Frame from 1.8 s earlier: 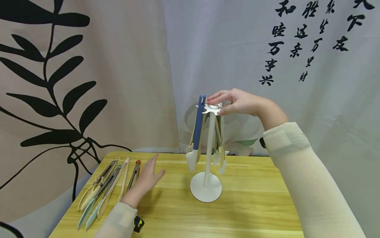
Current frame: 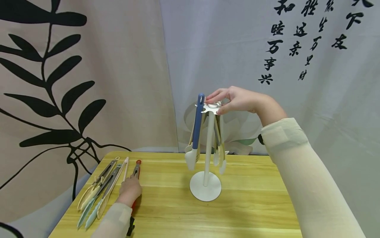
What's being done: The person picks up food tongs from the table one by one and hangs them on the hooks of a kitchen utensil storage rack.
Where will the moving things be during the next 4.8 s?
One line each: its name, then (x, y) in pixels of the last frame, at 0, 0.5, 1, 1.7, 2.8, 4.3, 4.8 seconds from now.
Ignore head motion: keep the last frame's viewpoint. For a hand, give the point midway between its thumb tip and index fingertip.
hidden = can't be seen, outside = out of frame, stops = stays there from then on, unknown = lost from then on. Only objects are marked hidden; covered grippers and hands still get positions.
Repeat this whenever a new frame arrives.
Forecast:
red silicone-tipped tongs: (136, 175) (137, 175) (138, 176) (142, 176) (153, 161) (166, 143) (172, 141)
left hand: (132, 183) (132, 186) (134, 188) (137, 183) (150, 157) (163, 143) (169, 142)

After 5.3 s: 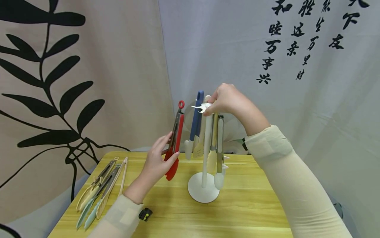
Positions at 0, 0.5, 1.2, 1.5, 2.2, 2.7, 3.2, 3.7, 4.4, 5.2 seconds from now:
red silicone-tipped tongs: (176, 141) (179, 141) (183, 141) (185, 141) (186, 142) (187, 143) (187, 143) (189, 142) (193, 141) (193, 140)
left hand: (173, 143) (176, 143) (179, 143) (181, 143) (183, 145) (184, 145) (184, 145) (186, 144) (190, 144) (190, 145)

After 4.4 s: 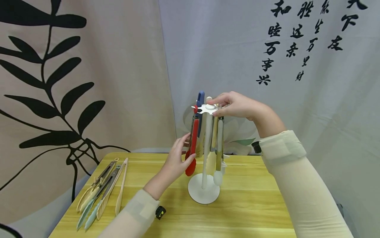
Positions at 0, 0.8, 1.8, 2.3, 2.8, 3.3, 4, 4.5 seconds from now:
pale pink plastic tongs: (117, 186) (117, 186) (117, 186) (117, 186) (117, 186) (117, 186) (122, 174) (123, 175)
left hand: (190, 144) (190, 146) (169, 150) (154, 154) (140, 162) (128, 173) (118, 181) (117, 187)

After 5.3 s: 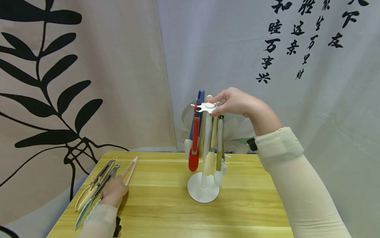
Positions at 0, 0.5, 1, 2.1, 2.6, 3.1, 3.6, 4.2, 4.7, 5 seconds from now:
pale pink plastic tongs: (125, 178) (128, 174) (134, 165) (149, 148) (156, 140) (159, 134) (165, 133) (171, 131) (173, 132) (175, 132)
left hand: (120, 185) (122, 177) (129, 167) (146, 152) (152, 146) (156, 142) (161, 140) (168, 139) (170, 140) (172, 141)

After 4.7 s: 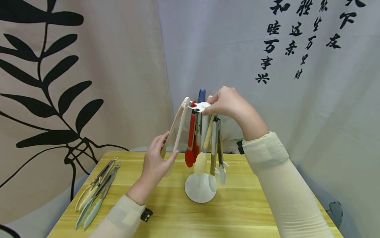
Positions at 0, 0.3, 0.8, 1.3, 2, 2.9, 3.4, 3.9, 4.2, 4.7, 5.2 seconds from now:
pale pink plastic tongs: (175, 134) (176, 133) (177, 133) (179, 133) (185, 134) (191, 136) stops
left hand: (171, 142) (172, 142) (173, 142) (173, 144) (180, 144) (182, 145) (183, 147) (179, 149) (176, 149) (165, 152) (148, 158)

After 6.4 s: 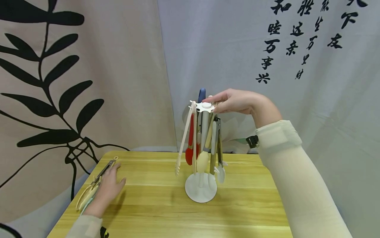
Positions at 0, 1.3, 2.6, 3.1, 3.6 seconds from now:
steel tongs with teal tips: (90, 202) (112, 179) (111, 179) (111, 180) (115, 181)
left hand: (119, 171) (109, 184) (107, 187) (102, 190) (103, 189)

